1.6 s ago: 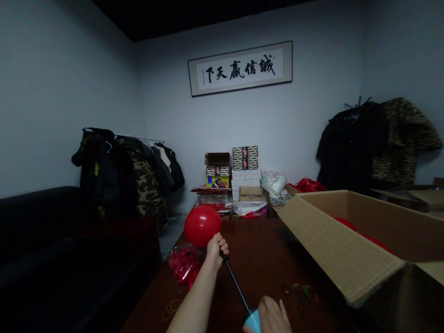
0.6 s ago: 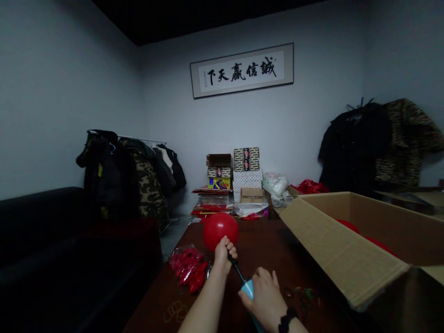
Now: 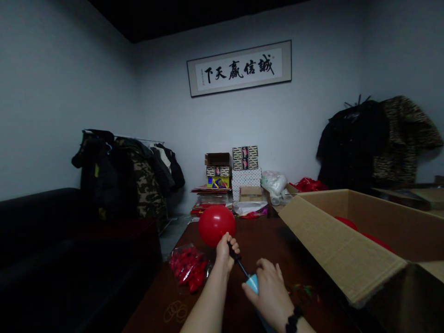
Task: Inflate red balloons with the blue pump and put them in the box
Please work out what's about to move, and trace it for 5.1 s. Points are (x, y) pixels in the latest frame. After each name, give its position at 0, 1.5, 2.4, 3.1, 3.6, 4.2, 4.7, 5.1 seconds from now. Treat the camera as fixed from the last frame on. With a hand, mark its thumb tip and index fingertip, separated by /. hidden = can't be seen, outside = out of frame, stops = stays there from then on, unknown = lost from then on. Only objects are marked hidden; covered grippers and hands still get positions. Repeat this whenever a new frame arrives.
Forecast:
red balloon: (217, 225) (212, 219) (207, 225) (228, 213) (205, 222) (217, 219) (203, 219) (214, 219)
blue hand pump: (254, 286) (259, 290) (251, 286) (246, 282) (244, 279) (242, 276) (252, 316) (247, 286)
left hand: (230, 231)/(228, 240) (229, 227)/(232, 237) (224, 228)/(225, 235) (232, 228)/(234, 239) (222, 225)/(224, 235) (232, 228)/(234, 239) (222, 225)/(222, 233) (225, 224)/(227, 233)
right hand: (247, 282)/(253, 277) (255, 278)/(258, 285) unknown

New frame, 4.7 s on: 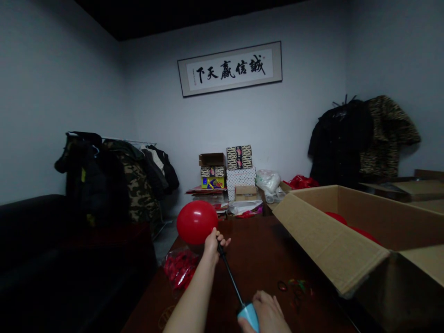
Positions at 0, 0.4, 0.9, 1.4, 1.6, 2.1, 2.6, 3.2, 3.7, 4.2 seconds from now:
red balloon: (197, 222) (208, 221) (209, 222) (205, 222) (210, 223) (210, 217) (204, 225) (207, 215) (201, 224) (204, 213)
blue hand pump: (248, 316) (242, 287) (238, 284) (255, 322) (251, 305) (239, 283) (260, 325) (240, 278) (250, 309) (254, 318)
left hand: (217, 226)/(217, 235) (220, 226)/(221, 235) (222, 227)/(224, 237) (221, 227)/(222, 234) (220, 226)/(221, 235) (224, 230)/(226, 240) (221, 228)/(222, 237) (227, 227)/(226, 240) (217, 227)/(217, 237) (214, 223)/(215, 233)
right hand: (243, 321)/(247, 309) (236, 280)/(241, 280) (234, 280)/(238, 281) (250, 319)/(255, 313) (244, 298)/(249, 294) (234, 276)/(239, 279) (255, 327)/(259, 319) (234, 268)/(239, 269) (243, 310)/(248, 302) (250, 314)/(248, 309)

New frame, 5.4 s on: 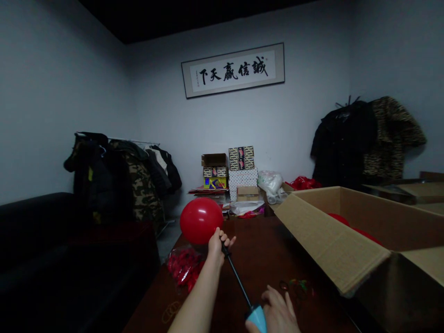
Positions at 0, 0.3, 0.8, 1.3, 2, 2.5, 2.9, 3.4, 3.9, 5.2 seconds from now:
red balloon: (201, 220) (209, 223) (206, 225) (204, 232) (205, 227) (201, 231) (207, 218) (203, 233) (208, 228) (208, 226)
blue hand pump: (256, 318) (240, 281) (244, 301) (252, 315) (239, 293) (256, 319) (234, 283) (253, 320) (249, 304) (250, 302)
left hand: (219, 227)/(220, 236) (225, 233)/(226, 243) (219, 232)/(220, 241) (219, 233)/(219, 242) (221, 234)/(223, 245) (217, 232)/(217, 241) (223, 235)/(224, 247) (218, 234)/(218, 243) (223, 233)/(224, 243) (222, 232)/(223, 242)
right hand: (250, 318)/(257, 313) (236, 276)/(243, 274) (239, 301)/(245, 300) (247, 312)/(254, 311) (236, 288)/(242, 290) (249, 317)/(257, 318) (230, 275)/(236, 273) (245, 314)/(253, 318) (244, 299)/(250, 299) (244, 297)/(250, 299)

